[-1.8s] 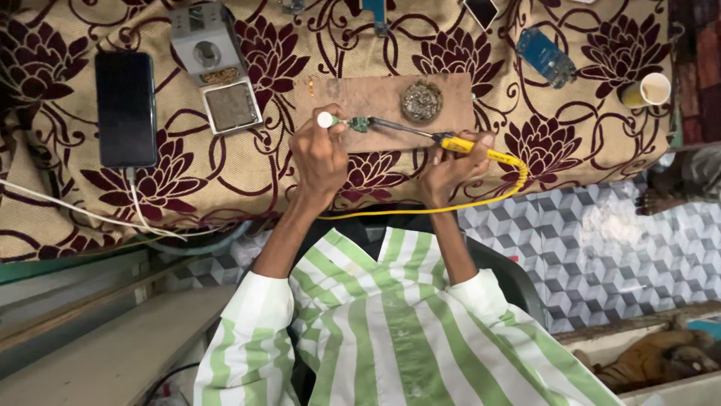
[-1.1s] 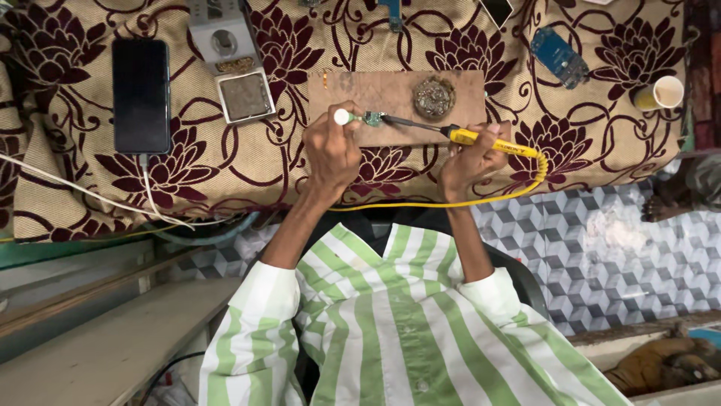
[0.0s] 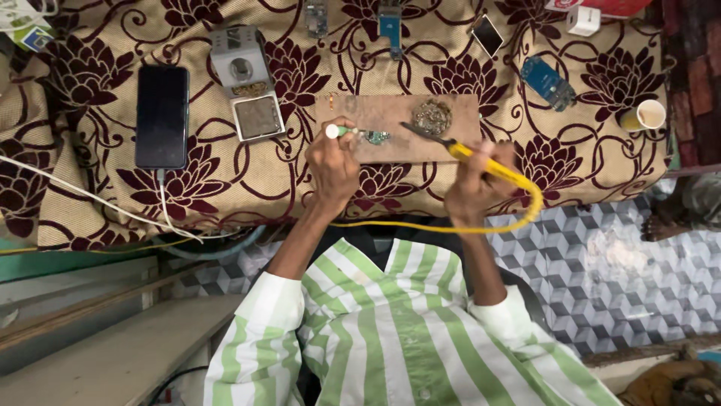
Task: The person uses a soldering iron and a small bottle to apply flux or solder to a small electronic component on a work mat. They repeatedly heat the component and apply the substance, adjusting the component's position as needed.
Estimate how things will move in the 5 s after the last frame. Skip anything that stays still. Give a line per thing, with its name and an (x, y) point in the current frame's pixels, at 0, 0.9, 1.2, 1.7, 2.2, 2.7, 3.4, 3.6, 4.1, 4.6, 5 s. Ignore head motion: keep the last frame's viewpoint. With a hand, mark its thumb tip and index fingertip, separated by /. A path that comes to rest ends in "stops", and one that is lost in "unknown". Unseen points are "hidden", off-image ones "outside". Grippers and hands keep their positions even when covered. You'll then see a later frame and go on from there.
yellow soldering iron: (460, 150) (507, 161) (507, 164) (461, 177) (451, 176) (443, 177) (440, 174) (440, 174) (439, 172) (443, 177) (441, 180)
green and white precision screwdriver: (341, 131) (349, 135) (359, 134) (339, 119) (344, 123) (368, 131) (348, 123) (349, 129) (343, 140) (342, 142) (346, 139)
left hand: (347, 129)/(349, 125) (349, 132)/(360, 135) (366, 132)/(367, 132) (341, 120)/(347, 116) (350, 123)/(352, 118) (371, 135)/(378, 127) (353, 124)/(356, 119) (351, 130)/(354, 124) (349, 138)/(353, 136) stops
right hand: (485, 144)/(475, 152) (549, 171)/(520, 165) (549, 178)/(520, 170) (502, 182)/(479, 180) (482, 179)/(465, 180) (471, 180)/(456, 181) (470, 178)/(454, 178) (469, 177)/(453, 178) (467, 175)/(451, 175) (475, 178)/(458, 182) (470, 181)/(453, 183)

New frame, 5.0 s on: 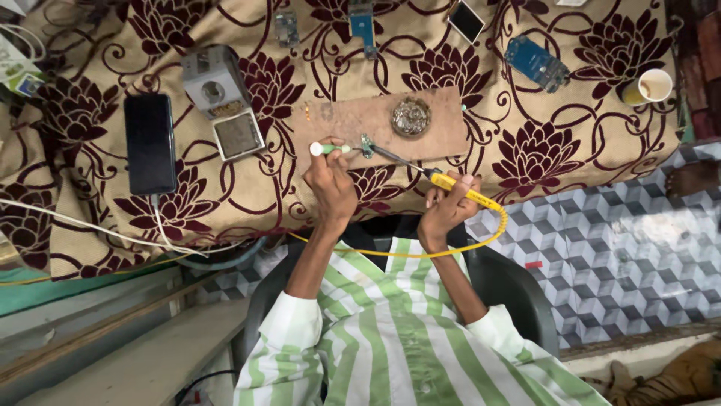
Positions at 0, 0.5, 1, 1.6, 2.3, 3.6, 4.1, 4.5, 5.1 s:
yellow soldering iron: (437, 178) (434, 179) (434, 175) (441, 174) (482, 174) (502, 172) (517, 178) (502, 182) (504, 180)
green and white precision screwdriver: (329, 149) (330, 152) (331, 174) (336, 158) (345, 136) (332, 138) (328, 133) (333, 132) (327, 163)
small green circuit board: (366, 145) (363, 155) (361, 157) (372, 146) (383, 140) (361, 141) (359, 133) (359, 140) (364, 145)
left hand: (331, 152)/(336, 143) (334, 157)/(339, 145) (337, 172)/(343, 165) (342, 158)/(345, 152) (346, 147)/(348, 126) (338, 138)/(344, 130) (331, 133)/(337, 127) (334, 135)/(338, 125) (327, 162)/(335, 152)
right hand: (468, 178)/(451, 180) (466, 178)/(449, 180) (467, 171)/(450, 175) (474, 169)/(457, 174) (524, 177)/(499, 181) (547, 180)/(512, 173) (561, 193)/(530, 180) (548, 192)/(512, 188) (550, 188)/(515, 186)

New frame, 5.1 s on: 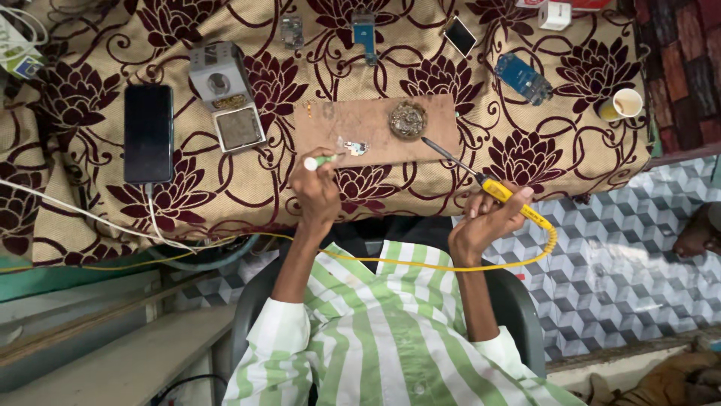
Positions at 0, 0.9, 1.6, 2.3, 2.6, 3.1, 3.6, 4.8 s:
yellow soldering iron: (490, 186) (505, 183) (514, 179) (491, 172) (486, 164) (473, 145) (479, 145) (464, 145)
green and white precision screwdriver: (321, 161) (327, 131) stops
left hand: (322, 159)/(329, 152) (311, 151)/(332, 127) (444, 295)/(416, 249) (538, 364)/(539, 316) (427, 225)/(351, 180) (296, 166)/(284, 145) (288, 167)/(262, 144) (337, 149)/(313, 140)
right hand: (533, 194)/(500, 192) (544, 193)/(518, 185) (552, 188)/(525, 185) (528, 175)/(501, 175) (524, 166)/(501, 167) (499, 143)/(483, 144) (506, 145)/(490, 148) (487, 143)/(473, 149)

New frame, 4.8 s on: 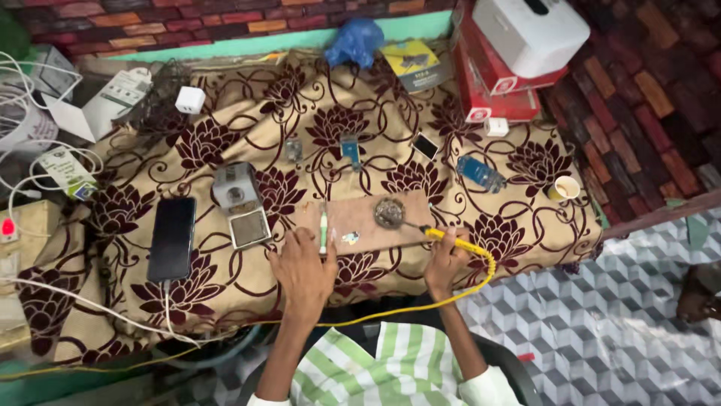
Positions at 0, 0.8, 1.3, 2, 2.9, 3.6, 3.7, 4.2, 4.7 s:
yellow soldering iron: (434, 233) (448, 230) (445, 246) (446, 250) (434, 257) (425, 257) stops
green and white precision screwdriver: (323, 229) (315, 228) (331, 234) (332, 237) (334, 239) (335, 244) (335, 244) (337, 242) (343, 243)
left hand: (329, 243)/(310, 238) (313, 237)/(301, 237) (325, 237)/(329, 230) (330, 243)/(326, 232) (331, 246)/(327, 237) (335, 253)/(331, 244) (333, 247)/(330, 241) (337, 247)/(334, 243) (344, 246)/(340, 242)
right hand: (452, 231)/(442, 237) (475, 230)/(458, 233) (479, 240)/(458, 243) (481, 244)/(463, 248) (470, 249)/(451, 255) (455, 251)/(442, 258) (458, 250)/(444, 256) (456, 246)/(442, 253) (454, 242)/(440, 252)

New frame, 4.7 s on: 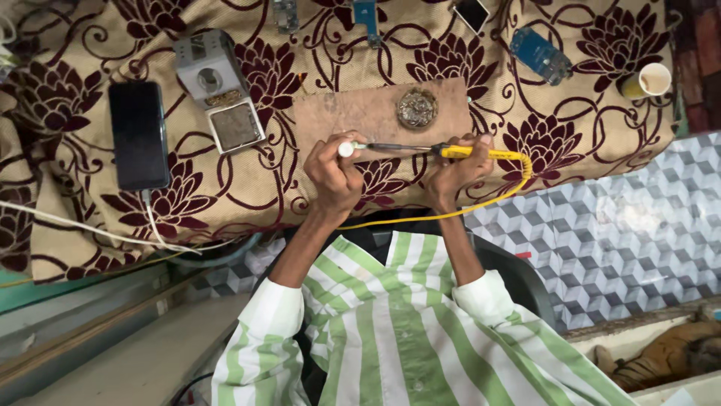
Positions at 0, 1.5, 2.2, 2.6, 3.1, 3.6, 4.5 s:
yellow soldering iron: (447, 150) (455, 145) (448, 148) (447, 152) (450, 150) (448, 147) (438, 133)
green and white precision screwdriver: (353, 147) (349, 144) (331, 150) (327, 143) (331, 142) (327, 141) (336, 139)
left hand: (353, 145)/(348, 139) (347, 151)/(340, 138) (329, 155)/(323, 142) (326, 151)/(320, 135) (331, 148)/(320, 131) (327, 147)/(326, 131) (334, 138)/(330, 126)
right hand: (491, 137)/(470, 148) (499, 143)/(477, 141) (497, 144)/(471, 145) (496, 150)/(468, 150) (497, 150)/(471, 141) (489, 140)/(470, 143) (463, 109)/(455, 128)

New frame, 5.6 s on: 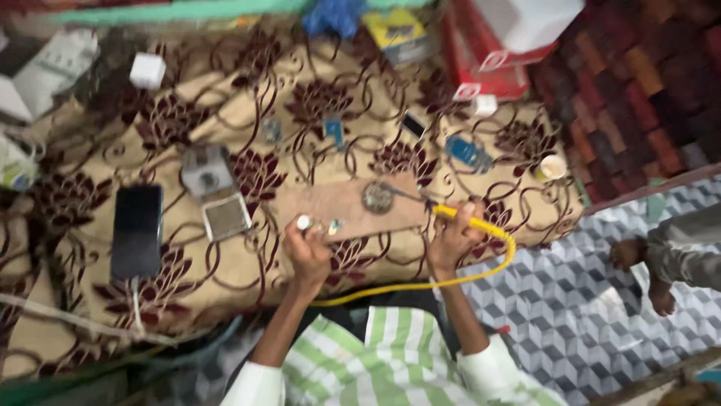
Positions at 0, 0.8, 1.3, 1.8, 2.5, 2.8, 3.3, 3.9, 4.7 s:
yellow soldering iron: (440, 210) (424, 206) (409, 227) (407, 222) (407, 220) (408, 221) (406, 221) (377, 210) (364, 205)
left hand: (312, 228)/(304, 217) (312, 239)/(305, 229) (311, 225)/(307, 214) (314, 223)/(310, 215) (313, 222)/(310, 212) (314, 223)/(311, 215) (314, 222)/(312, 216) (314, 221)/(312, 212) (302, 226)/(291, 210)
right hand: (466, 209)/(456, 204) (451, 202)/(435, 208) (438, 211)/(422, 216) (436, 209)/(423, 217) (434, 213)/(421, 219) (434, 212)/(421, 218) (428, 210)/(418, 218) (386, 194)/(382, 206) (360, 198)/(363, 195)

